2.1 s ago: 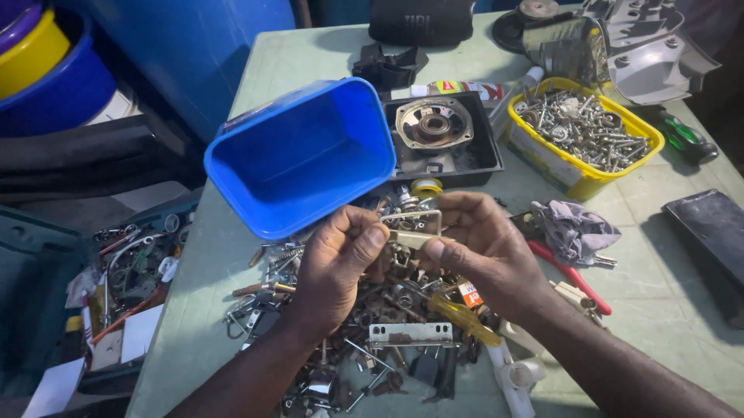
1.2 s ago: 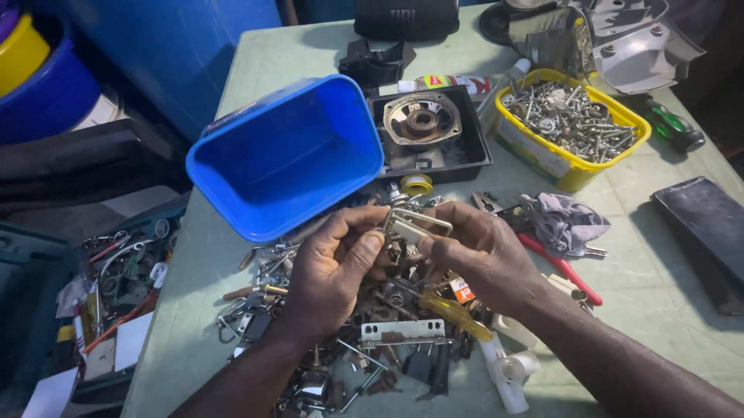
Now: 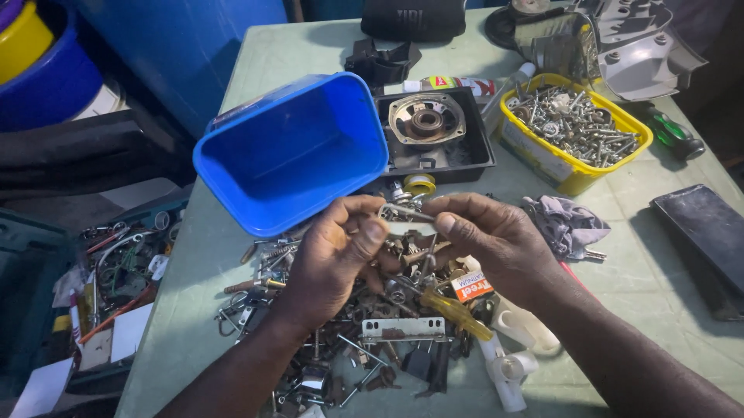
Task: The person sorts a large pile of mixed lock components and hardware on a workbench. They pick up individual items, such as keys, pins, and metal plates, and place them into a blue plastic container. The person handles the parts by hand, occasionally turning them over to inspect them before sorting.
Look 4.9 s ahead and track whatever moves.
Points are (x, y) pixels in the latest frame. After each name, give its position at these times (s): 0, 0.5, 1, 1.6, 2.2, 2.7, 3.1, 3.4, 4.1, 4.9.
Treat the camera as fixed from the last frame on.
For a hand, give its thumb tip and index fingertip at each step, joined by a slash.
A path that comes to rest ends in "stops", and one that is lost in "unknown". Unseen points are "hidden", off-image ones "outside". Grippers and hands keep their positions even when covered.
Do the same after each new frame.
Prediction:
blue plastic ice cream tub: (292, 153) (292, 153) (292, 153) (292, 153) (287, 169) (264, 136) (210, 122) (185, 142) (164, 142) (181, 141)
square U-bolt with metal plate: (406, 219) (376, 216) (383, 227) hidden hidden hidden hidden hidden hidden hidden
thin grey metal rod: hidden hidden hidden hidden hidden (287, 197) (287, 197) (287, 197) (308, 196) hidden
left hand: (378, 227)/(385, 209) (362, 223)/(377, 212) (356, 214)/(381, 229) (253, 158)/(249, 141) (198, 174)/(196, 138) (189, 137)/(184, 155) (135, 153)/(136, 145) (106, 153)/(98, 141) (91, 152)/(90, 143) (82, 135)/(114, 132)
right hand: (441, 222)/(424, 209) (415, 270)/(405, 245) (423, 241)/(419, 234) (430, 241)/(422, 235) (439, 226)/(437, 224) (441, 224)/(441, 223) (435, 229)/(431, 215) (348, 213)/(343, 203) (298, 174)/(306, 172) (334, 187)/(334, 182)

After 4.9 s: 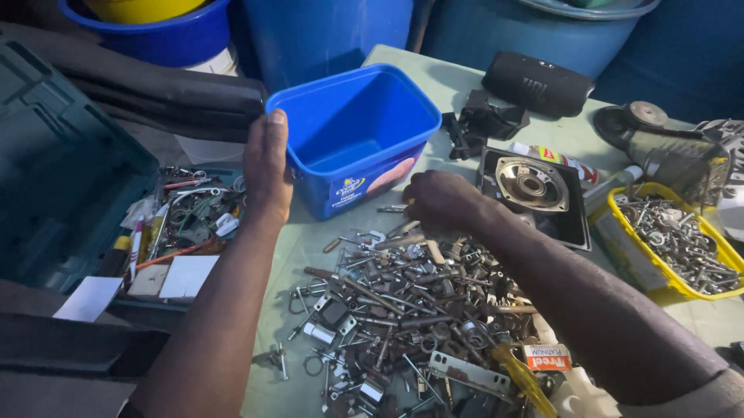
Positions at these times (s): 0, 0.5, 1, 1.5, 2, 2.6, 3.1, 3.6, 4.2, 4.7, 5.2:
blue plastic ice cream tub: (355, 139) (358, 140) (378, 151) (384, 153) (381, 146) (379, 149) (382, 151) (372, 150) (377, 152) (392, 156) (388, 157)
thick dark steel pin: (405, 229) (405, 229) (405, 229) (405, 229) hidden hidden hidden (391, 166) hidden hidden hidden
long brass rod: (374, 296) (374, 296) (374, 296) (374, 296) (374, 296) (374, 296) (374, 296) (374, 296) (374, 296) (369, 293) (399, 177)
left hand: (280, 107)/(281, 108) (280, 108)/(283, 110) (312, 125)/(314, 94) (315, 137)/(317, 102) (316, 127)/(321, 97) (315, 126)/(316, 97) (321, 132)/(322, 97) (305, 134)/(320, 105) (295, 129)/(315, 109) (327, 140)/(333, 121) (321, 140)/(333, 118)
right hand: (421, 216)/(423, 211) (402, 212)/(391, 200) (429, 224)/(420, 223) (417, 202)/(414, 207) (392, 244)/(391, 235) (408, 251)/(398, 241) (433, 223)/(422, 222) (405, 165)/(396, 164) (394, 271)/(394, 285) (379, 314)/(388, 300) (451, 175)/(436, 172)

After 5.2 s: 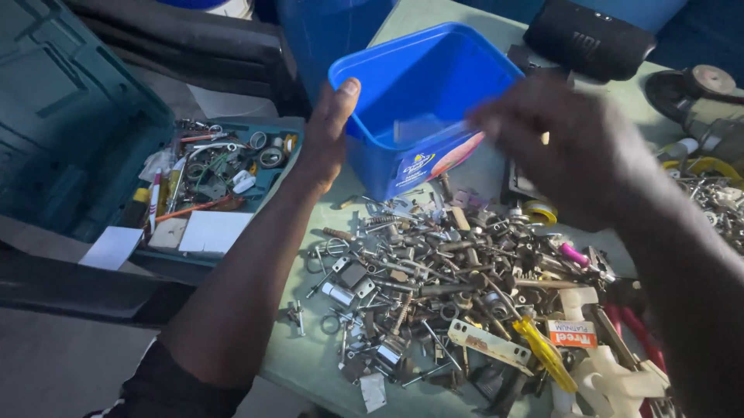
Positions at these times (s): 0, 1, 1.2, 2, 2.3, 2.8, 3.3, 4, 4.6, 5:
short brass pin: (350, 203) hidden hidden (369, 184) (407, 107) (487, 240) (499, 237) (496, 240) hidden hidden
left hand: (349, 83)/(361, 61) (290, 75)/(352, 80) (278, 77)/(346, 81) (297, 80)/(364, 88) (308, 82)/(365, 84) (324, 91)/(367, 97) (343, 85)/(372, 70) (343, 100)/(364, 87) (352, 92)/(361, 69) (362, 63)/(387, 78)
right hand: (492, 128)/(473, 126) (328, 197)/(329, 187) (331, 201)/(331, 185) (378, 193)/(382, 176) (417, 123)/(424, 121) (504, 250)/(511, 241) (514, 251)/(530, 228) (513, 257)/(530, 242) (503, 128)/(495, 145) (492, 171)/(490, 163)

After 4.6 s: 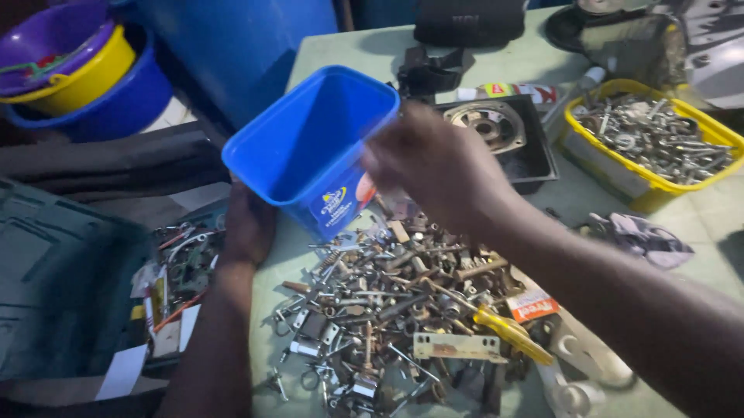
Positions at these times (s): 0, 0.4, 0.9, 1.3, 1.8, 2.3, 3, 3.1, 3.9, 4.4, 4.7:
rusty bolt: (385, 205) (385, 205) (384, 192) (383, 178) (303, 184) hidden hidden hidden hidden hidden hidden
left hand: (254, 164)/(260, 138) (235, 145)/(279, 139) (224, 153)/(272, 139) (222, 160)/(268, 143) (223, 167)/(265, 142) (220, 155)/(271, 136) (218, 156)/(259, 136) (218, 155)/(258, 135) (217, 159)/(259, 138) (220, 167)/(260, 159) (211, 161)/(252, 150)
right hand: (359, 157)/(366, 171) (394, 186)/(394, 178) (383, 202)/(393, 206) (365, 195)/(360, 190) (390, 202)/(388, 204) (404, 210)/(408, 205) (400, 234)/(398, 217) (409, 235)/(402, 219) (410, 229)/(415, 227) (378, 254)/(385, 246) (355, 266)/(361, 260)

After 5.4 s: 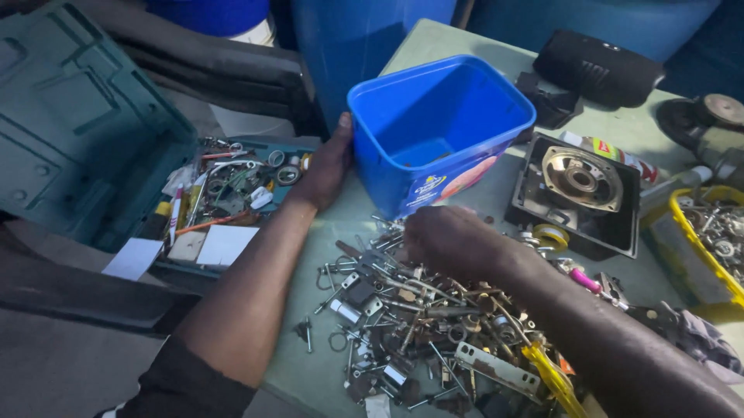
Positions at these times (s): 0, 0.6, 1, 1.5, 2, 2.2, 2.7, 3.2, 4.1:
small dark bolt: hidden hidden hidden (462, 213) (451, 128) (449, 146) hidden hidden hidden
left hand: (354, 101)/(371, 107) (363, 107)/(378, 115) (354, 108)/(372, 107) (347, 117)/(374, 117) (348, 113)/(376, 113) (347, 116)/(375, 110) (362, 107)/(375, 110) (353, 107)/(372, 107) (364, 112)/(383, 113)
right hand: (407, 253)/(408, 254) (449, 255)/(438, 249) (430, 276)/(434, 276) (458, 206)/(445, 209) (439, 93)/(456, 84) (452, 97)/(447, 97) (399, 244)/(397, 245) (383, 241)/(368, 238) (434, 300)/(428, 284)

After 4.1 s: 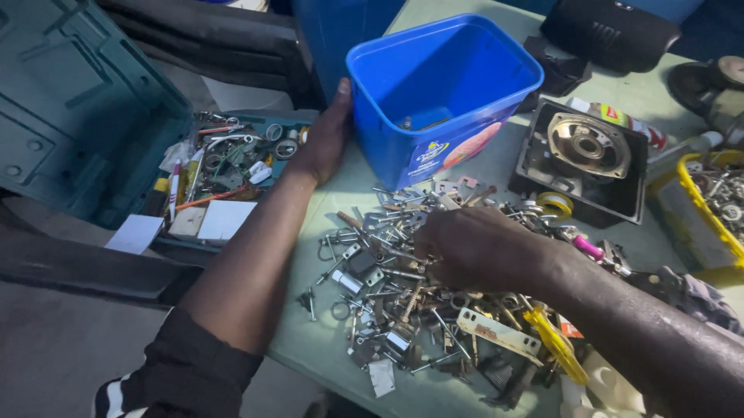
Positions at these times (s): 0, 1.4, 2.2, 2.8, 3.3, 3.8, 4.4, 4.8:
silver steel pin: hidden hidden (424, 245) (424, 245) (424, 245) (434, 236) (447, 219) (439, 103)
left hand: (360, 71)/(380, 76) (352, 70)/(377, 73) (353, 68)/(380, 71) (341, 80)/(374, 73) stops
right hand: (434, 267)/(428, 252) (434, 256)/(446, 263) (447, 252)/(453, 256) (442, 252)/(459, 271) (449, 242)/(450, 256) (463, 232)/(434, 241) (464, 230)/(454, 249) (473, 70)/(469, 67)

